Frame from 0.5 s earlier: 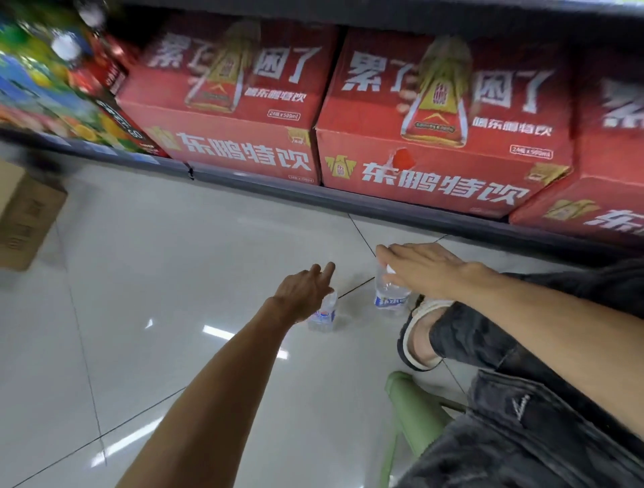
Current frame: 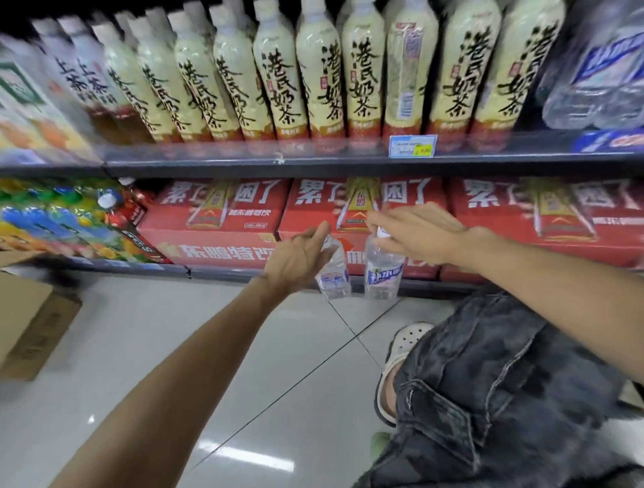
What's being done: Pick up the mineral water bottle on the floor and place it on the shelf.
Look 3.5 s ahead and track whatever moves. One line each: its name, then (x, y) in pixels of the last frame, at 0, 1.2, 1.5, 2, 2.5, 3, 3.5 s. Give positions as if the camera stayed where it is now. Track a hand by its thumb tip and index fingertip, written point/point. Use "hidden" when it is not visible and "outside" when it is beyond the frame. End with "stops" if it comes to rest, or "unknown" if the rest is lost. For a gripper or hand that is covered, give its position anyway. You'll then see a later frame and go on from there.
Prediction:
clear water bottle with blue label: (332, 270) outside outside outside outside outside outside
clear water bottle with blue label: (383, 268) outside outside outside outside outside outside
left hand: (336, 243)/(324, 231) outside outside outside outside outside outside
right hand: (374, 240)/(379, 230) outside outside outside outside outside outside

